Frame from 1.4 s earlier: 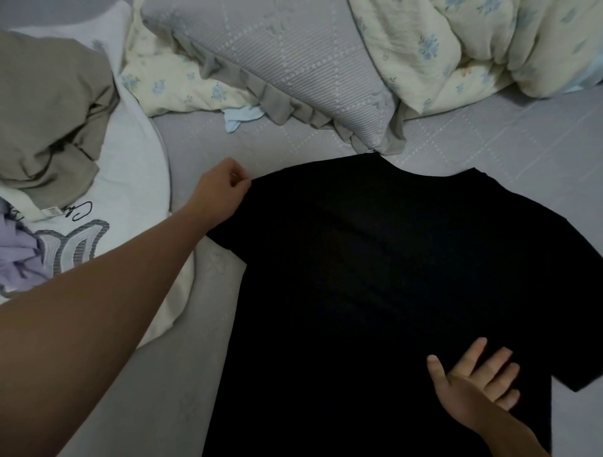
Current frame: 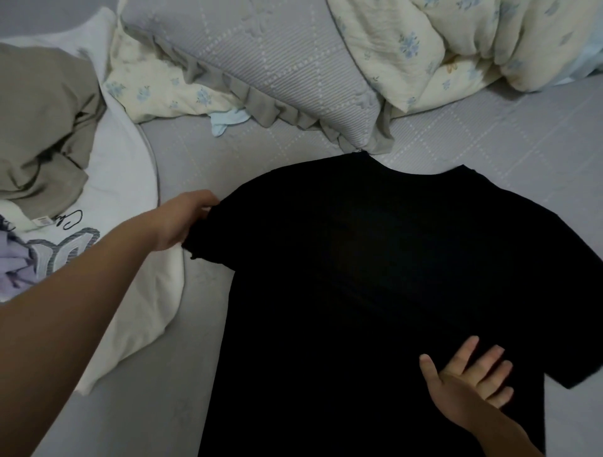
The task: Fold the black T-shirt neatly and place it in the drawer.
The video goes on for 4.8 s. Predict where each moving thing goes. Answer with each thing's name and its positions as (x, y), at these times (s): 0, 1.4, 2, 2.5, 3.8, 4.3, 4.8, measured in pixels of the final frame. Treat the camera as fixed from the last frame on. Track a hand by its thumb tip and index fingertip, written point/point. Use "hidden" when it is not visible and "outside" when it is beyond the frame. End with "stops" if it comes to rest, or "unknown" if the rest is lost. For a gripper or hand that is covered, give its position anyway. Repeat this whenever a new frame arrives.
black T-shirt: (377, 316) (320, 316) (332, 303) (332, 295) (359, 325) (360, 345) (368, 351)
left hand: (221, 205)/(224, 218) (205, 228)/(215, 241) (228, 258)/(225, 250) (207, 241)/(212, 235) (243, 245)/(225, 260) (237, 319)/(231, 336) (224, 338)/(231, 344)
right hand: (417, 349)/(478, 342) (256, 200)/(243, 178) (267, 179)/(266, 166) (258, 179)/(258, 180) (496, 334)/(538, 313) (527, 417)/(567, 405) (592, 336)/(579, 338)

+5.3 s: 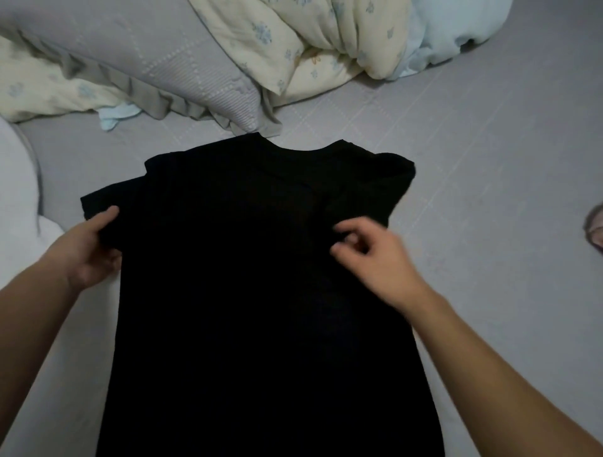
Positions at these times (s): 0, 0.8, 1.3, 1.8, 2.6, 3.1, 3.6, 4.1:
black T-shirt: (266, 302) (295, 300) (287, 331) (281, 346) (277, 377) (281, 277) (289, 222) (291, 218)
left hand: (116, 206)/(127, 214) (242, 248)/(247, 235) (190, 353)/(151, 320) outside outside (88, 228)/(94, 224) (149, 127)/(149, 131) (181, 147)/(156, 124)
right hand: (333, 247)/(332, 231) (360, 288)/(371, 253) (368, 361)/(399, 320) outside outside (446, 268)/(442, 261) (418, 143)/(420, 150) (420, 177)/(424, 186)

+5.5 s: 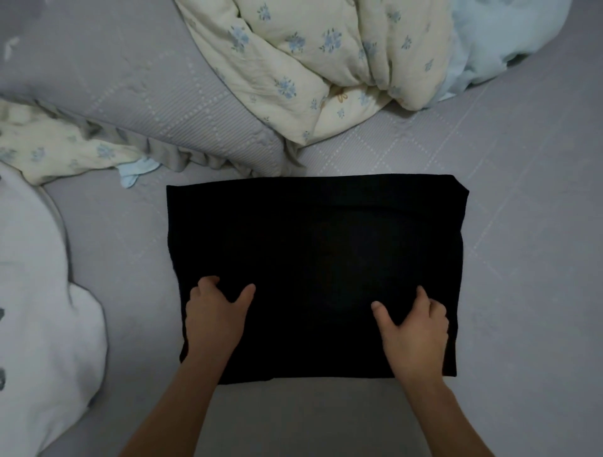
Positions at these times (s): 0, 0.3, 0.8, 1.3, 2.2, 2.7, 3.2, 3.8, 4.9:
black T-shirt: (317, 278) (316, 278) (318, 277) (324, 303) (355, 375) (352, 415) (379, 412) (384, 351) (380, 323)
left hand: (251, 284)/(215, 280) (243, 278)/(217, 274) (228, 286)/(176, 288) (289, 434)/(285, 422) (277, 397)/(257, 374) outside (276, 413)/(282, 416) (299, 317)/(293, 267) (321, 333)/(288, 302)
right hand: (376, 302)/(421, 287) (379, 295)/(419, 285) (431, 342)/(444, 367) (432, 326)/(435, 322) outside outside outside (470, 352)/(477, 361) (466, 307)/(474, 316)

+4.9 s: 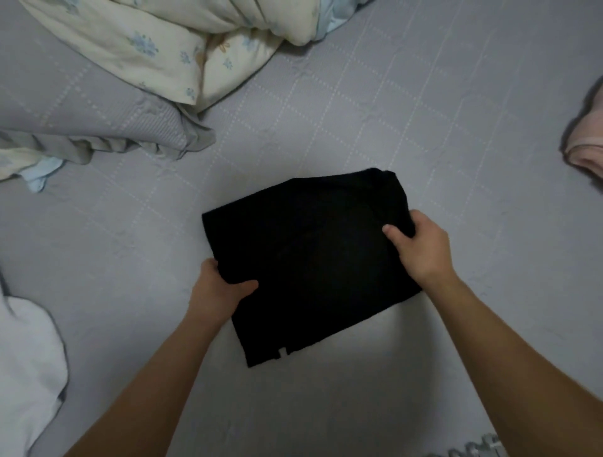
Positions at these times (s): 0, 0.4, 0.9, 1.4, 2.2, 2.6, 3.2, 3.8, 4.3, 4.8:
black T-shirt: (313, 259) (326, 308) (329, 309) (334, 383) (353, 299) (350, 294) (354, 311) hidden hidden hidden
left hand: (261, 281)/(230, 263) (310, 381)/(315, 417) (287, 331)/(274, 317) (267, 435)/(270, 418) (365, 328)/(342, 310) (338, 303)/(319, 300) (294, 327)/(302, 314) unknown
right hand: (386, 224)/(394, 230) (384, 326)/(391, 334) (367, 378)/(362, 369) (391, 434)/(401, 410) (401, 324)/(429, 312) (418, 310)/(421, 324) (400, 348)/(408, 336) unknown

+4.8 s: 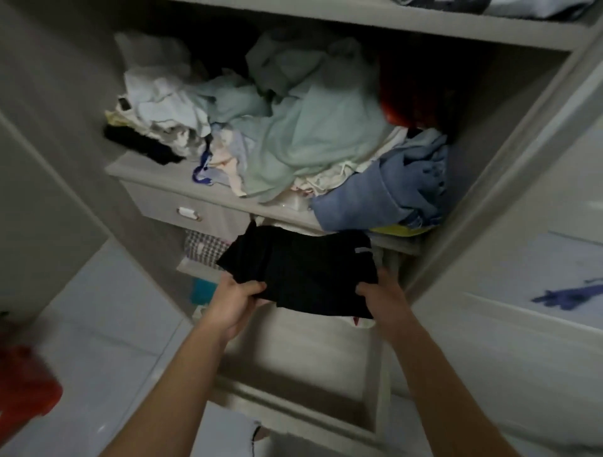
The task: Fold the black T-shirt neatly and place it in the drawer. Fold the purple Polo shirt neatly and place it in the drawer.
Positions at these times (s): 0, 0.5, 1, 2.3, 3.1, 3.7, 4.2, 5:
left hand: (265, 286)/(260, 258) (283, 277)/(275, 275) (281, 265)/(280, 270) outside unknown
right hand: (356, 289)/(355, 269) (352, 272)/(358, 272) (353, 286)/(355, 281) unknown

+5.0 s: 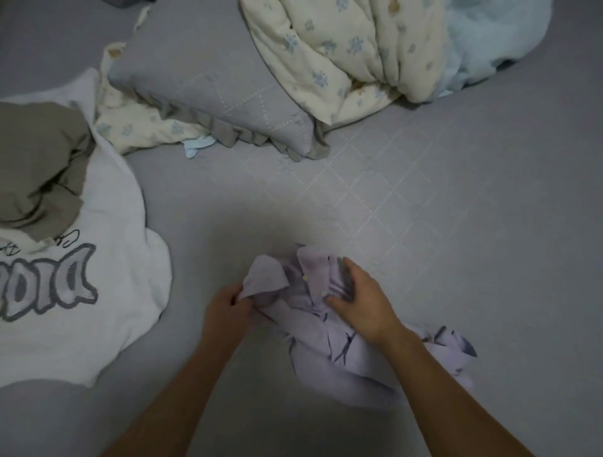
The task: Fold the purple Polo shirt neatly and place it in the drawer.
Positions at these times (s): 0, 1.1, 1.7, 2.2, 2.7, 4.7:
purple polo shirt: (344, 335) (304, 323) (319, 348) outside hidden (387, 327)
left hand: (253, 294)/(253, 304) (343, 311)/(319, 275) (262, 334)/(275, 334) (92, 382)/(123, 338) unknown
right hand: (324, 299)/(338, 267) (352, 348)/(356, 338) (424, 388)/(426, 393) (563, 409)/(535, 404) unknown

